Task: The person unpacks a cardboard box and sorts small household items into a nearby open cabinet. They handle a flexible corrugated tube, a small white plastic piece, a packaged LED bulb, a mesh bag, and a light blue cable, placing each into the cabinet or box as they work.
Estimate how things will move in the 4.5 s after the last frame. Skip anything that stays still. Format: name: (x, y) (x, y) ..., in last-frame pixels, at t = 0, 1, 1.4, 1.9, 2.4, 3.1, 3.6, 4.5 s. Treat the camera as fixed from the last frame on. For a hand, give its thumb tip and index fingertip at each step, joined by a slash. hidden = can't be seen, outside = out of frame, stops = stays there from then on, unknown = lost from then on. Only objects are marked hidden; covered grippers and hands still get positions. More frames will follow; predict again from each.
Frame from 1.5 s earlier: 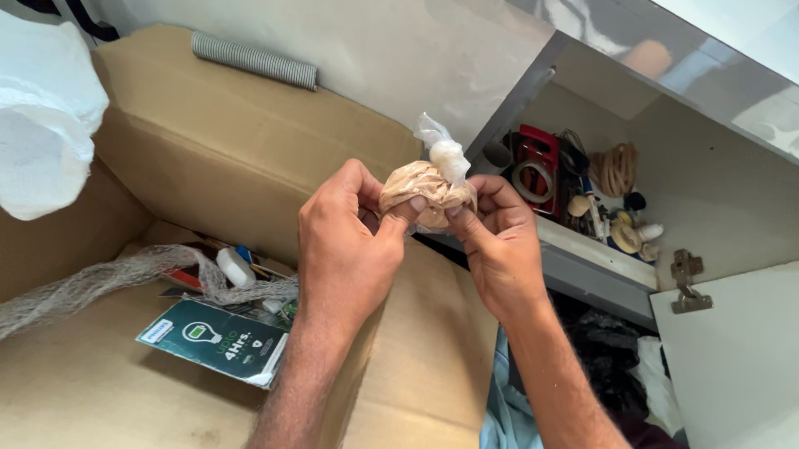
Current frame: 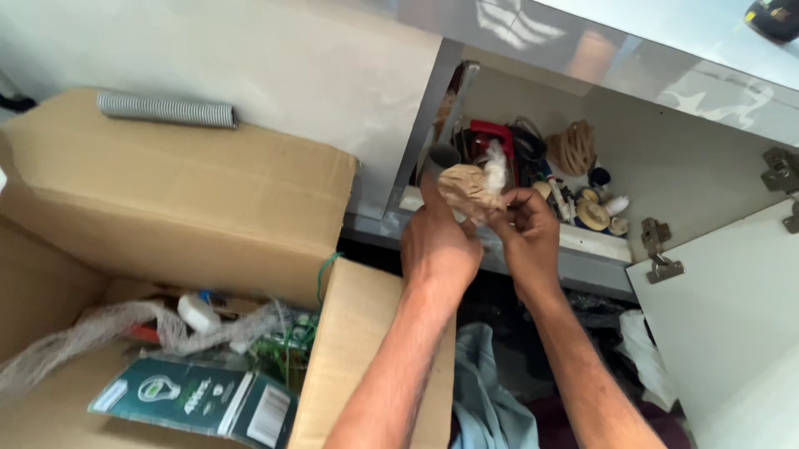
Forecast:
small tan knotted plastic bundle: (472, 186) (505, 176) (477, 143) (462, 143) stops
left hand: (469, 226)/(422, 171) (502, 234)/(474, 194) (503, 232)/(472, 199) (509, 216)/(482, 186) (444, 151)/(436, 151) (261, 149)/(238, 126) (234, 149)/(180, 103) (221, 132)/(183, 108)
right hand: (491, 214)/(500, 203) (510, 193)/(517, 198) (485, 168)/(497, 157) (504, 169)/(506, 165) (450, 150)/(449, 144) (304, 166)/(294, 141) (290, 185)/(298, 162) (280, 186)/(293, 169)

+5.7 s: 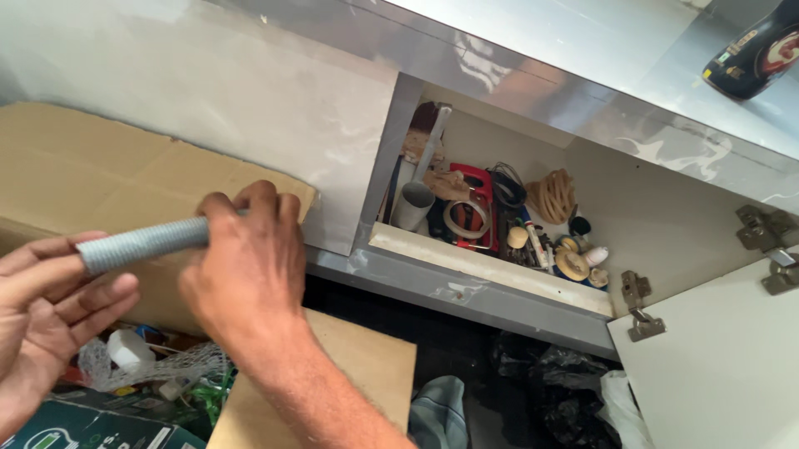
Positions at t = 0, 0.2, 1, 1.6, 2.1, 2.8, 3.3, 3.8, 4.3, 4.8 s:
grey corrugated tube: (162, 238) (132, 219) (96, 262) (70, 236) (87, 223) (107, 227) (133, 229) (170, 214) (162, 214) (155, 237)
left hand: (72, 257)/(90, 247) outside/(38, 216) (31, 227)/(66, 261) (55, 207)/(79, 248) (106, 223)/(46, 200) outside outside outside outside (77, 235)/(77, 257)
right hand: (214, 252)/(205, 217) (208, 241)/(188, 199) (64, 308)/(157, 297) (84, 294)/(149, 271) (120, 284)/(154, 249) (130, 290)/(173, 261) (138, 289)/(173, 257) (138, 272)/(168, 239) (137, 270)/(169, 241) (121, 300)/(135, 246)

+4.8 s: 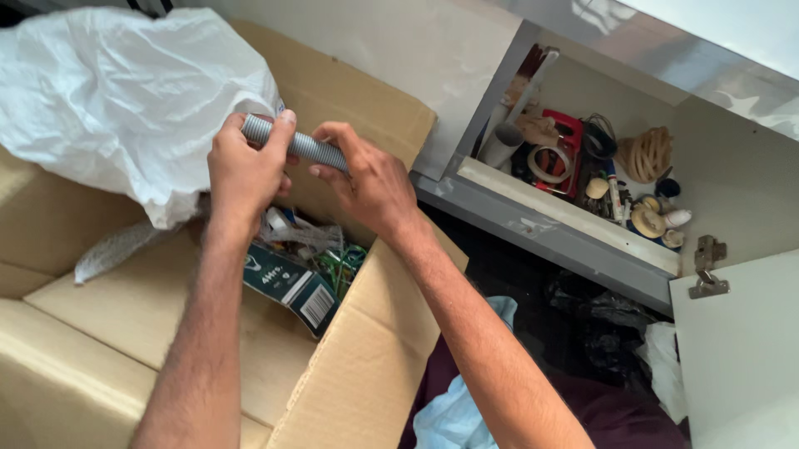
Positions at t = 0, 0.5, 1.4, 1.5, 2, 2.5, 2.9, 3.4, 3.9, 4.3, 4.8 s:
grey corrugated tube: (297, 145) (311, 149) (310, 152) (313, 158) (323, 167) (322, 153) (326, 149) (333, 139) (346, 151) (337, 143) (326, 117)
left hand: (287, 116)/(278, 135) (299, 116)/(286, 144) (308, 125)/(275, 139) (318, 125)/(296, 131) (318, 129)/(303, 182) (320, 154)/(306, 158) (325, 145)/(298, 143) (330, 144)/(306, 146) (348, 154)/(330, 145) (299, 121)/(298, 164) (287, 113)/(259, 104)
right hand: (308, 165)/(322, 129) (341, 128)/(343, 153) (311, 155)/(340, 171) (315, 150)/(342, 175) (341, 130)/(363, 181) (328, 149)/(342, 148) (331, 145)/(342, 146) (335, 142)/(349, 135) (378, 111)/(371, 144) (373, 112)/(381, 129) (361, 126)/(381, 137)

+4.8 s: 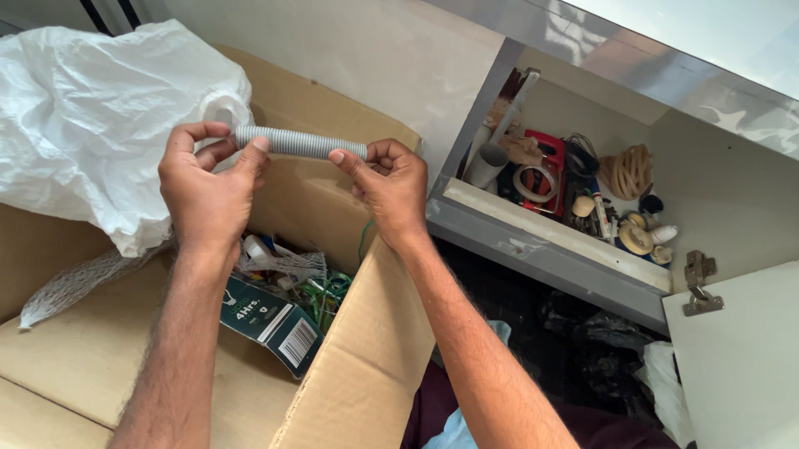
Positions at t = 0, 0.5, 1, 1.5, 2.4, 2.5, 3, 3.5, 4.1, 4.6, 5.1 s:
grey corrugated tube: (301, 143) (309, 152) (310, 147) (303, 160) (309, 159) (314, 156) (310, 157) (312, 158) (308, 172) (313, 169) (311, 166)
left hand: (260, 142)/(230, 133) (272, 151)/(277, 164) (270, 145)/(227, 130) (292, 164)/(275, 144) (287, 125)/(284, 159) (285, 135)/(286, 137) (299, 141)/(289, 133) (280, 131)/(291, 147) (288, 131)/(282, 141) (258, 121)/(279, 134) (280, 122)/(283, 130)
right hand: (338, 152)/(359, 162) (344, 152)/(351, 165) (343, 148)/(355, 157) (322, 168)/(337, 150) (318, 171)/(333, 166) (322, 169)/(336, 163) (325, 161)/(337, 190) (319, 173)/(341, 151) (322, 167)/(330, 189) (326, 160)/(336, 192) (328, 161)/(340, 193)

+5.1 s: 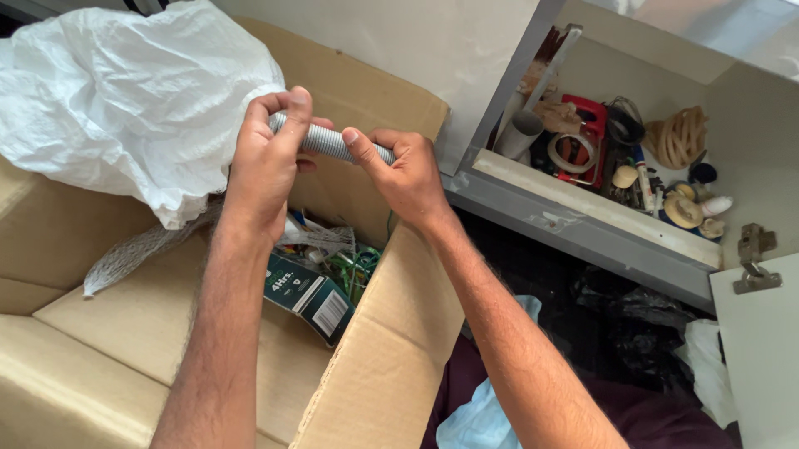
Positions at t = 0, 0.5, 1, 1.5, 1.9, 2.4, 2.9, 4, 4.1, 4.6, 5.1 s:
grey corrugated tube: (331, 142) (337, 141) (340, 142) (338, 143) (341, 142) (344, 141) (345, 141) (345, 143) (345, 142) (348, 144) (351, 135)
dark green LED bulb package: (300, 296) (300, 296) (300, 296) (296, 302) (291, 321) stops
white glue tube with blue collar: hidden hidden hidden hidden hidden hidden (331, 254) hidden hidden (267, 152) (225, 137)
white mesh bag: (147, 243) (147, 243) (147, 243) (147, 243) (154, 242) (167, 235) (158, 240) (138, 227) stops
tangled green string: (352, 266) (352, 266) (352, 266) (352, 266) (352, 266) (352, 266) (260, 205) (264, 249) stops
left hand: (298, 96)/(301, 106) (338, 193)/(296, 173) (288, 315)/(276, 264) (315, 319)/(304, 279) (293, 264)/(239, 237) (318, 278)/(328, 242) (215, 181)/(199, 188) (332, 252)/(336, 236) (333, 217)/(323, 211) (223, 121)/(241, 149) (189, 121)/(190, 138)
right hand: (348, 136)/(360, 170) (343, 143)/(361, 128) (344, 146)/(362, 137) (340, 144)/(358, 139) (345, 144)/(363, 140) (348, 141)/(364, 139) (348, 142)/(366, 139) (349, 143)/(366, 141) (349, 146)/(367, 143) (355, 134)/(372, 141) (363, 127)/(375, 134)

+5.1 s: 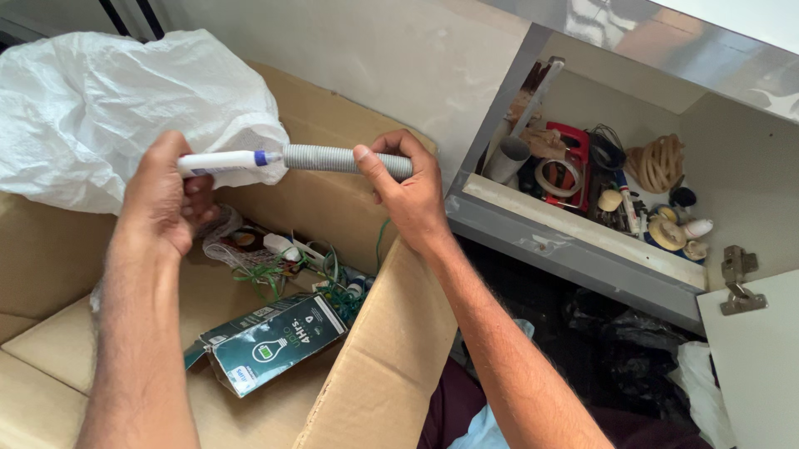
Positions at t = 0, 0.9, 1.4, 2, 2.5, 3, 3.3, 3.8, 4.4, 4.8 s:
grey corrugated tube: (347, 160) (328, 174) (331, 180) (336, 170) (335, 169) (337, 172) (339, 170) stops
white glue tube with blue collar: (225, 162) (234, 174) (238, 177) (239, 160) (241, 165) (245, 173) (250, 167) (248, 175) (233, 157) (204, 195)
left hand: (187, 145)/(187, 162) (238, 150)/(241, 177) (236, 144)/(246, 180) (219, 172)/(260, 196) (292, 278)/(303, 239) (289, 286)/(288, 252) (287, 295)/(291, 271) (289, 239)/(293, 226) (244, 150)/(262, 149) (223, 152)/(230, 141)
right hand: (359, 153)/(370, 159) (336, 189)/(340, 166) (338, 176)/(347, 184) (342, 168)/(350, 175) (340, 167)/(349, 170) (342, 170)/(351, 175) (345, 169)/(356, 172) (346, 172)/(356, 175) (349, 169)/(356, 174) (349, 166)/(356, 167)

